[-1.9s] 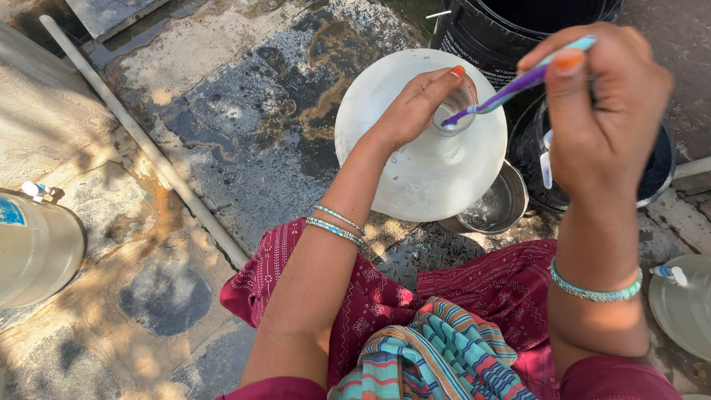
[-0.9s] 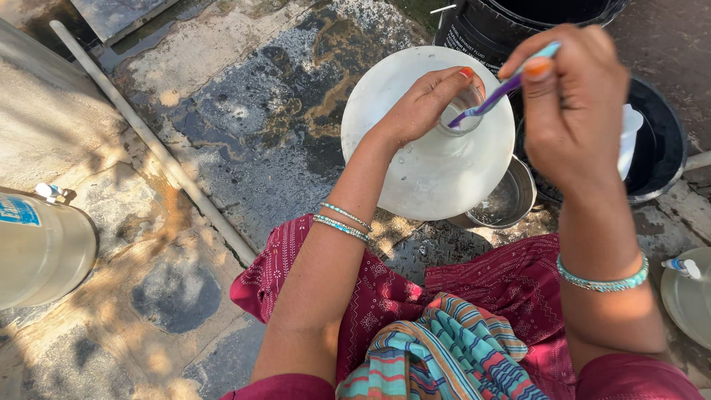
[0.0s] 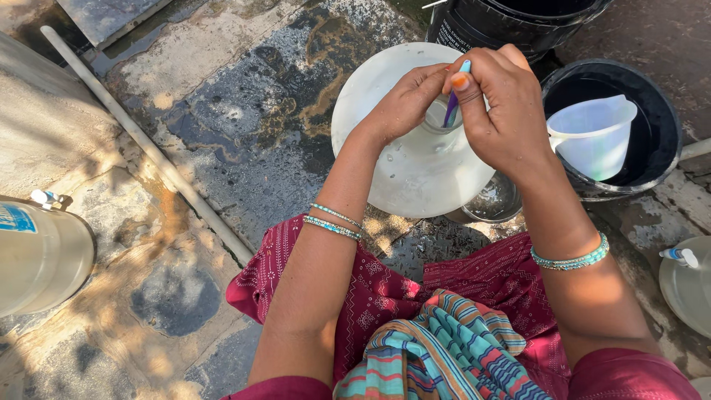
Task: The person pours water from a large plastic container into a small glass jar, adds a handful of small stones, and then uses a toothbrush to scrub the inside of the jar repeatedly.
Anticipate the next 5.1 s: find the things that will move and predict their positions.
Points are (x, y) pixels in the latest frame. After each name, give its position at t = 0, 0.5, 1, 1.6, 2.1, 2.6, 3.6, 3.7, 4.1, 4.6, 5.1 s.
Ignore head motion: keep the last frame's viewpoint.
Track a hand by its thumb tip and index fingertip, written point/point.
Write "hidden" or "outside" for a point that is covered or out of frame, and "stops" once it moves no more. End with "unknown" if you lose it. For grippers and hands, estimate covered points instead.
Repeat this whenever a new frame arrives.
purple and teal toothbrush: (453, 102) (445, 105) (442, 113) (456, 70) (448, 81) (497, 73) (487, 68) (487, 63) (490, 64) (479, 71) (462, 82)
left hand: (446, 72)/(463, 76) (448, 77)/(466, 77) (442, 78)/(454, 92) (468, 95)/(434, 56) (454, 130)/(456, 52) (445, 132)/(462, 79) (436, 133)/(468, 81) (435, 134)/(469, 82) (431, 136)/(467, 83) (434, 133)/(466, 74) (433, 135)/(467, 73)
right hand: (456, 73)/(457, 90) (453, 72)/(454, 92) (439, 98)/(443, 96) (492, 18)/(468, 43) (462, 43)/(450, 66) (493, 48)/(484, 67) (519, 18)/(508, 42) outside/(503, 26) outside/(505, 31) (506, 15)/(490, 49) (474, 36)/(467, 65)

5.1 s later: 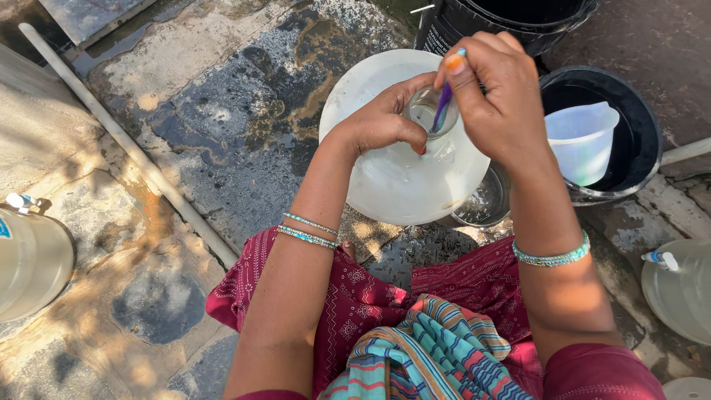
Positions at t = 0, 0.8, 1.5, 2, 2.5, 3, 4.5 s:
purple and teal toothbrush: (444, 100) (467, 77) (420, 108) (439, 112) (429, 108) (438, 75) (450, 170)
large translucent plastic water jug: (405, 137) (400, 139) (398, 141) (399, 142) (402, 141) (395, 128) (406, 159)
left hand: (420, 148)/(452, 87) (418, 153)/(449, 97) (420, 149)/(448, 81) (425, 154)/(456, 98) (432, 150)/(440, 107) (446, 107)/(408, 62) (424, 208)/(461, 154)
right hand: (454, 57)/(450, 83) (495, 26)/(479, 65) (429, 57)/(429, 80) (454, 55)/(442, 89) (415, 64)/(422, 90) (471, 24)/(447, 53) (487, 155)/(475, 168)

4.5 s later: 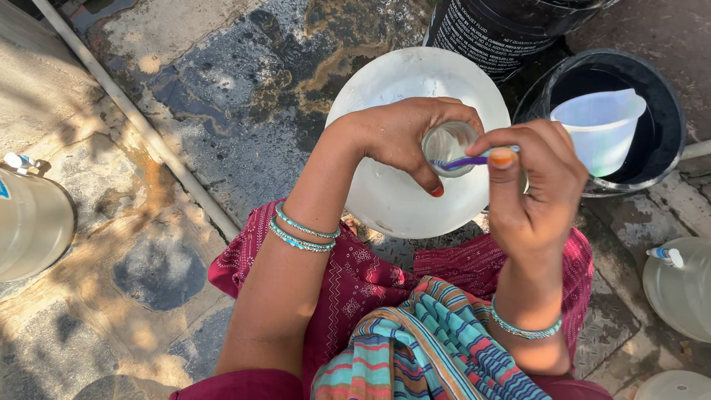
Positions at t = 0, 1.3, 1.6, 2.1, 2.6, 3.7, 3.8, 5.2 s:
purple and teal toothbrush: (469, 160) (535, 162) (471, 152) (475, 155) (509, 156) (528, 184) (487, 164) (494, 168)
left hand: (432, 196)/(478, 142) (429, 194)/(482, 146) (430, 193)/(479, 132) (426, 193)/(478, 134) (422, 186)/(472, 126) (420, 189)/(469, 135) (419, 191)/(469, 138) (417, 195)/(470, 148)
right hand: (514, 147)/(495, 159) (548, 132)/(524, 147) (474, 107)/(473, 131) (502, 129)/(492, 141) (548, 122)/(520, 130) (561, 177)/(543, 170) (505, 151)/(499, 153) (516, 164)/(503, 166)

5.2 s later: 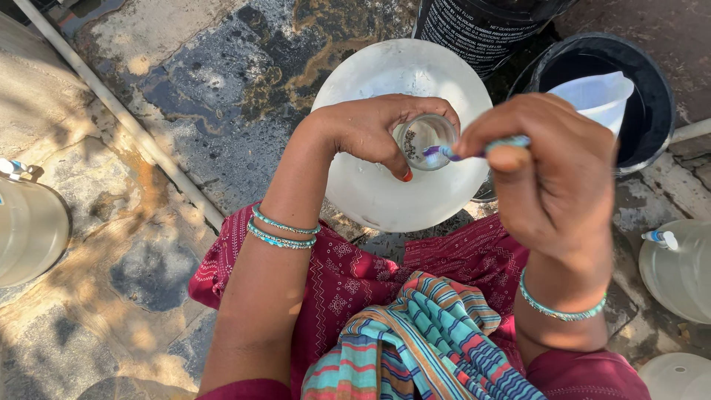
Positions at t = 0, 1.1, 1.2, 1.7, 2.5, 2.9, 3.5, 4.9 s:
purple and teal toothbrush: (464, 150) (439, 105) (445, 97) (457, 82) (454, 112) (447, 118) (448, 106) (519, 80)
large translucent plastic water jug: (402, 136) (400, 129) (403, 125) (403, 116) (395, 137) (397, 134) (407, 131) (404, 125)
left hand: (401, 184)/(453, 135) (419, 159)/(455, 84) (429, 155)/(457, 78) (470, 115)/(453, 63) (449, 164)/(467, 86) (433, 161)/(461, 91) (433, 156)/(450, 101) (429, 149)/(465, 86)
right hand: (482, 143)/(476, 148) (478, 48)/(453, 86) (495, 43)/(461, 78) (515, 20)/(476, 55) (472, 52)/(460, 88) (492, 49)/(465, 87) (442, 45)/(446, 84) (640, 20)/(576, 55)

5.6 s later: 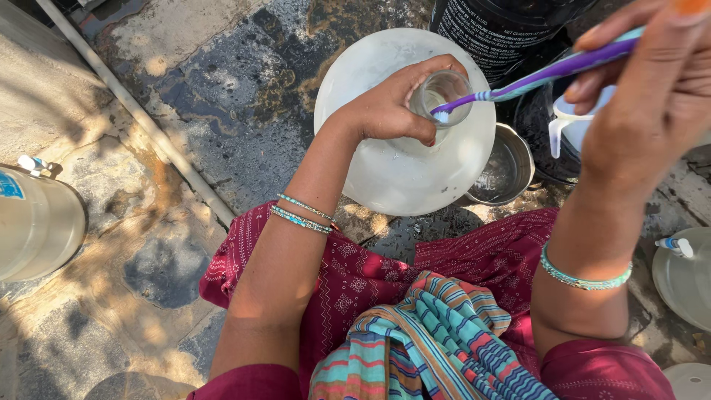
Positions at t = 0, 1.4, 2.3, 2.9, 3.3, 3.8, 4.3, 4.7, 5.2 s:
purple and teal toothbrush: (539, 79) (517, 99) (545, 112) (473, 95) (465, 98) (454, 106) (486, 103) (477, 106) (467, 91)
left hand: (425, 141)/(465, 82) (417, 153)/(465, 101) (416, 156)/(466, 105) (415, 152)/(467, 94) (412, 153)/(456, 99) (412, 149)/(440, 105) (412, 161)/(464, 115) (411, 163)/(466, 117) (412, 158)/(466, 110)
right hand: (644, 29)/(582, 61) (591, 42)/(539, 88) (590, 55)/(536, 99) (521, 37)/(501, 75) (498, 51)/(483, 77) (462, 59)/(454, 89) (526, 35)/(501, 81) (538, 40)/(508, 86) (526, 9)/(502, 65)

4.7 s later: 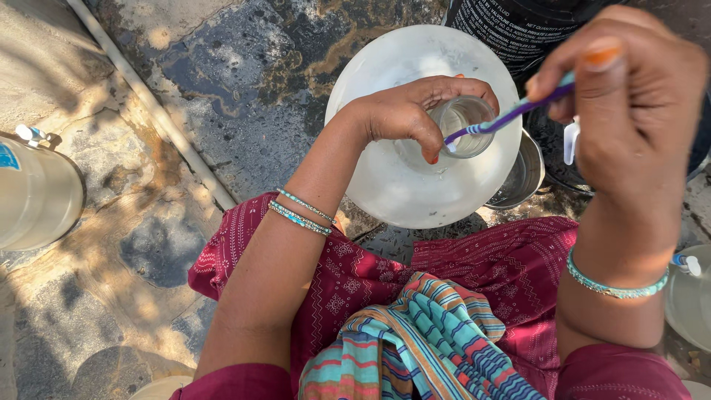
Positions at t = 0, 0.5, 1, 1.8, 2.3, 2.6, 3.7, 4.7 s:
purple and teal toothbrush: (511, 113) (499, 94) (496, 96) (521, 76) (522, 72) (500, 93) (516, 61) (587, 66)
large translucent plastic water jug: (423, 127) (420, 124) (414, 123) (420, 109) (434, 116) (441, 118) (439, 109) (430, 109)
left hand: (426, 164)/(490, 119) (428, 158)/(491, 110) (424, 154)/(485, 108) (484, 121)/(482, 25) (479, 129)/(478, 50) (481, 142)/(490, 75) (458, 167)/(480, 38) (482, 128)/(463, 58)
right hand: (595, 46)/(547, 93) (581, 7)/(542, 68) (573, 18)/(537, 75) (596, 44)/(558, 61) (565, 46)/(538, 49) (545, 48)/(514, 66) outside/(528, 37) (656, 39)/(604, 50)

